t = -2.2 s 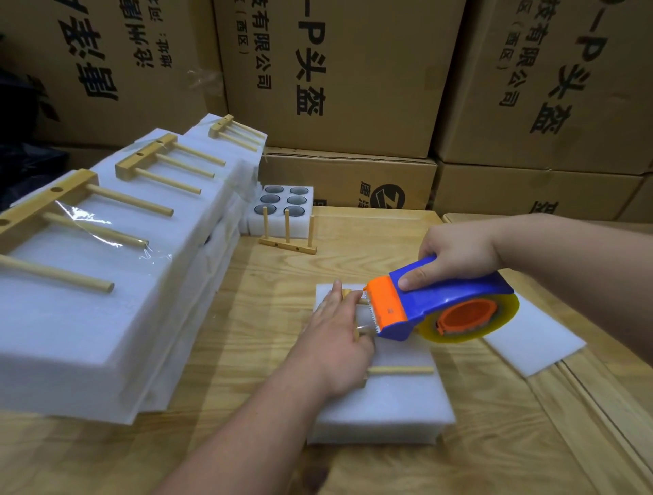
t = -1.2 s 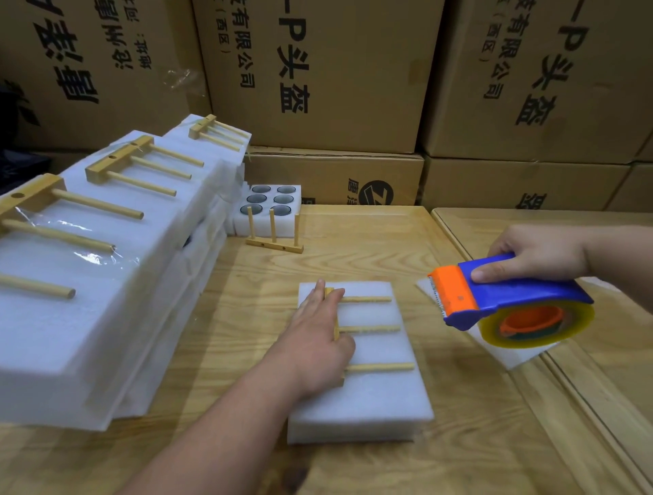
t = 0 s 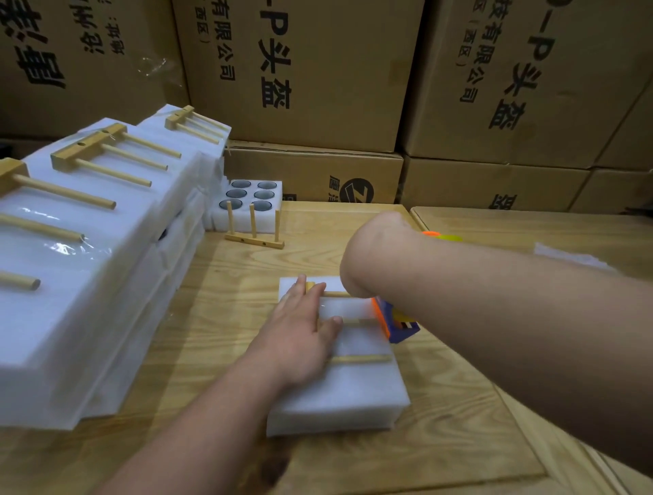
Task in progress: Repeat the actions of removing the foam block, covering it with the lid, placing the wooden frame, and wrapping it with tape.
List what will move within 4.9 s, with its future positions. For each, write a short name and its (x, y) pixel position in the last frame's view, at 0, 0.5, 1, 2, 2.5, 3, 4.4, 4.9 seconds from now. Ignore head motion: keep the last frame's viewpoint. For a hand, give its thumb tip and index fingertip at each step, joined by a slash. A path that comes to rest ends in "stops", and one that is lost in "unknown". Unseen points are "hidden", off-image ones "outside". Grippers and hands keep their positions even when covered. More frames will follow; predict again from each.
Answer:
blue and orange tape dispenser: (400, 314) (398, 317) (398, 319) (473, 286) (468, 315) (493, 333) stops
white foam package with wooden frame: (337, 359) (343, 358) (346, 356) (346, 358) (342, 358) (339, 357) (341, 353) (321, 341)
left hand: (336, 313)/(322, 276) (336, 312)/(321, 277) (337, 311)/(323, 276) (332, 313)/(319, 276) (333, 313)/(319, 275) (335, 312)/(319, 275) (280, 307)/(293, 308) (289, 388)/(280, 338)
right hand: (368, 274)/(376, 277) (364, 271)/(366, 265) (365, 275)/(365, 269) (448, 268)/(496, 292) (459, 317)/(492, 298) (372, 335)/(371, 304) (391, 317)/(358, 308) (350, 362)/(336, 336)

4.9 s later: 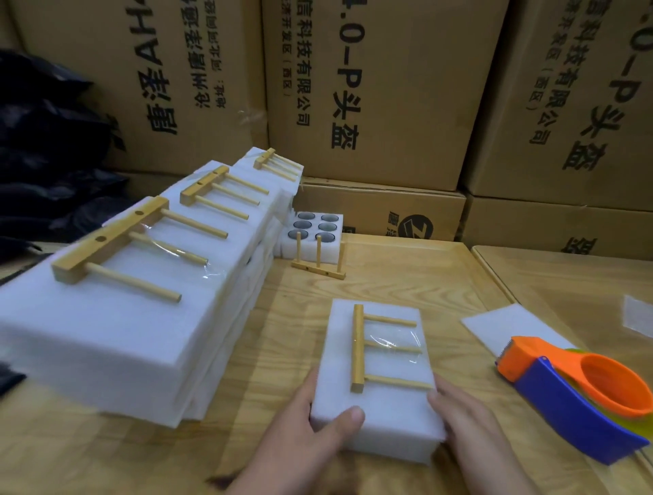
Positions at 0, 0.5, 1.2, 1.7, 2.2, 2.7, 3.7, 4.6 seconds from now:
white foam package with wooden frame: (379, 376) (381, 342) (388, 268) (374, 245) (386, 245) stops
white foam block holding six cups: (312, 236) (312, 236) (312, 236) (312, 236) (312, 236) (313, 236) (344, 289) (397, 364)
wooden frame with three pegs: (318, 263) (318, 263) (318, 263) (318, 263) (318, 263) (299, 261) (341, 333) (306, 348)
left hand: (364, 419)/(351, 367) (363, 375)/(340, 326) (372, 350)/(342, 303) (371, 357)/(341, 357) (370, 359)/(339, 359) (369, 396)/(339, 357) (383, 381)/(341, 327) (290, 345)/(275, 334)
right hand: (421, 402)/(405, 373) (380, 389)/(399, 338) (393, 276)/(410, 250) (376, 252)/(394, 229) (323, 270)/(335, 240) (316, 257)/(323, 241) (364, 331)/(362, 307) (425, 428)/(421, 414)

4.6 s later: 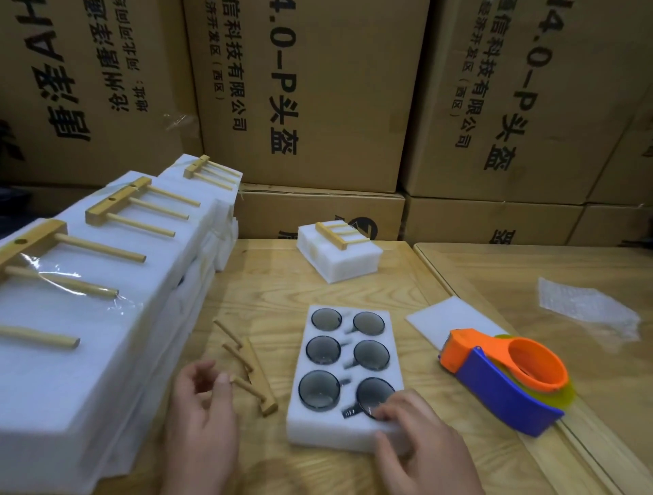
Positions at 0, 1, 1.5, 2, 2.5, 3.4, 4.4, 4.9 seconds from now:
blue and orange tape dispenser: (507, 377) (531, 413) (589, 464) stops
white foam block holding six cups: (345, 377) (365, 400) (364, 400) (363, 400) (364, 399) (364, 403) (366, 429) (364, 428)
thin white foam lid: (452, 322) (452, 322) (452, 322) (460, 348) (486, 303) (371, 316) (362, 386) (360, 385)
left hand: (232, 372)/(215, 362) (306, 452)/(305, 392) (340, 483)/(332, 412) (346, 492)/(331, 420) (342, 493)/(327, 423) (344, 494)/(331, 436) (333, 472)/(297, 378) (329, 467)/(300, 383)
right hand: (376, 440)/(371, 426) (520, 424)/(532, 372) (473, 331)/(487, 310) (474, 338)/(479, 330) (514, 295)/(527, 291) (399, 331)/(390, 309) (370, 386)/(371, 348) (367, 385)/(366, 346)

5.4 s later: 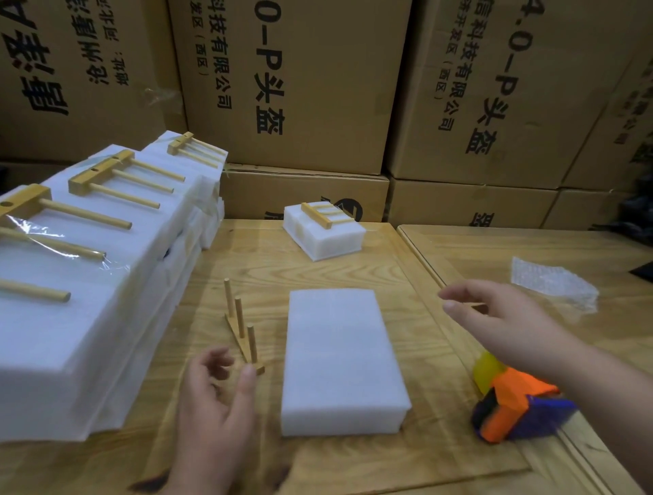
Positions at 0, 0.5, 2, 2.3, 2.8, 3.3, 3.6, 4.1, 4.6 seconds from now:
blue and orange tape dispenser: (518, 400) (518, 400) (518, 400) (518, 400) (518, 400) (522, 393) (513, 378) (472, 345) (453, 346)
wooden frame with three pegs: (243, 333) (244, 335) (340, 330) (338, 331) (333, 331) stops
left hand: (252, 374)/(234, 346) (247, 324)/(240, 311) (342, 316)/(353, 314) (337, 301)/(343, 290) (262, 367)/(260, 338) (265, 368)/(263, 339) (263, 370)/(263, 345) (450, 386)/(452, 330) (436, 361)/(455, 330)
right hand: (443, 300)/(435, 295) (425, 382)/(414, 379) (422, 388)/(411, 393) (419, 389)/(406, 395) (431, 386)/(420, 385) (535, 445)/(523, 387) (518, 427)/(519, 397) (452, 377)/(468, 369) (443, 380)/(466, 383)

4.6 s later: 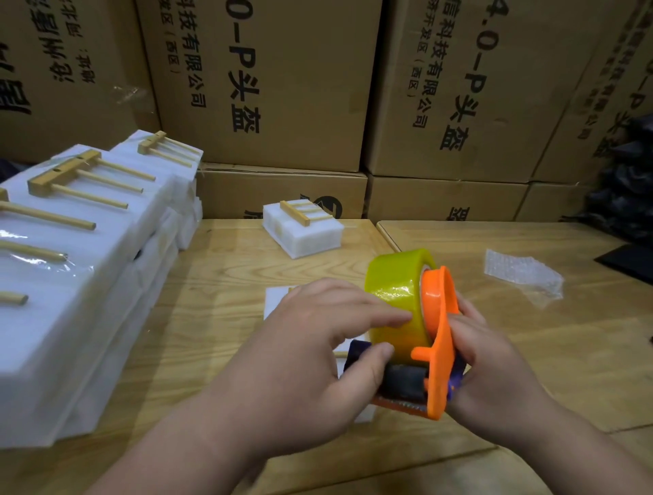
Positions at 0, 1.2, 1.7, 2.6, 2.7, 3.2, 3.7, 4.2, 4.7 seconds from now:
blue and orange tape dispenser: (411, 332) (394, 336) (412, 313) (415, 298) (420, 303) (425, 289) (379, 274) (366, 276) (359, 279)
left hand: (391, 345)/(411, 316) (380, 315)/(375, 319) (381, 309)/(388, 311) (346, 247)/(342, 251) (338, 225)/(338, 222) (247, 236)/(248, 243) (236, 303)/(236, 308) (243, 318)/(245, 328) (246, 323)/(246, 345)
right hand: (402, 365)/(424, 366) (383, 401)/(393, 366) (393, 369)/(396, 332) (407, 348)/(406, 305) (415, 354)/(410, 309) (437, 251)/(440, 281) (342, 230)/(374, 256) (329, 239)/(367, 261) (322, 245)/(361, 263)

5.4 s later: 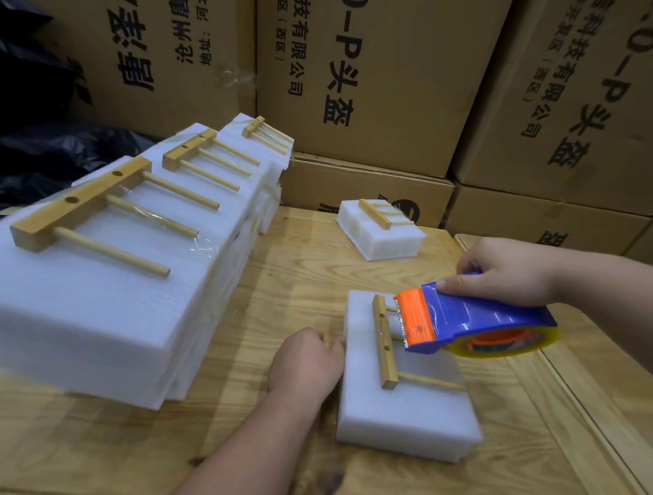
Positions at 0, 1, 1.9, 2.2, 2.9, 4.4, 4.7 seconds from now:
blue and orange tape dispenser: (476, 319) (478, 326) (525, 342) (559, 359) (571, 386) (494, 350) (474, 361)
thin white foam lid: (405, 362) (410, 375) (410, 362) stops
wooden frame with three pegs: (396, 344) (423, 359) (408, 343) stops
left hand: (338, 331)/(326, 339) (450, 375)/(414, 290) (449, 378)/(411, 303) (449, 379)/(411, 302) (454, 378)/(416, 303) (451, 380)/(433, 314) (450, 380)/(435, 323)
right hand: (431, 278)/(462, 297) (437, 281)/(470, 305) (495, 296)/(514, 327) (537, 314)/(550, 345) (549, 369)/(578, 385) (465, 309)/(475, 317) (461, 318)/(464, 316)

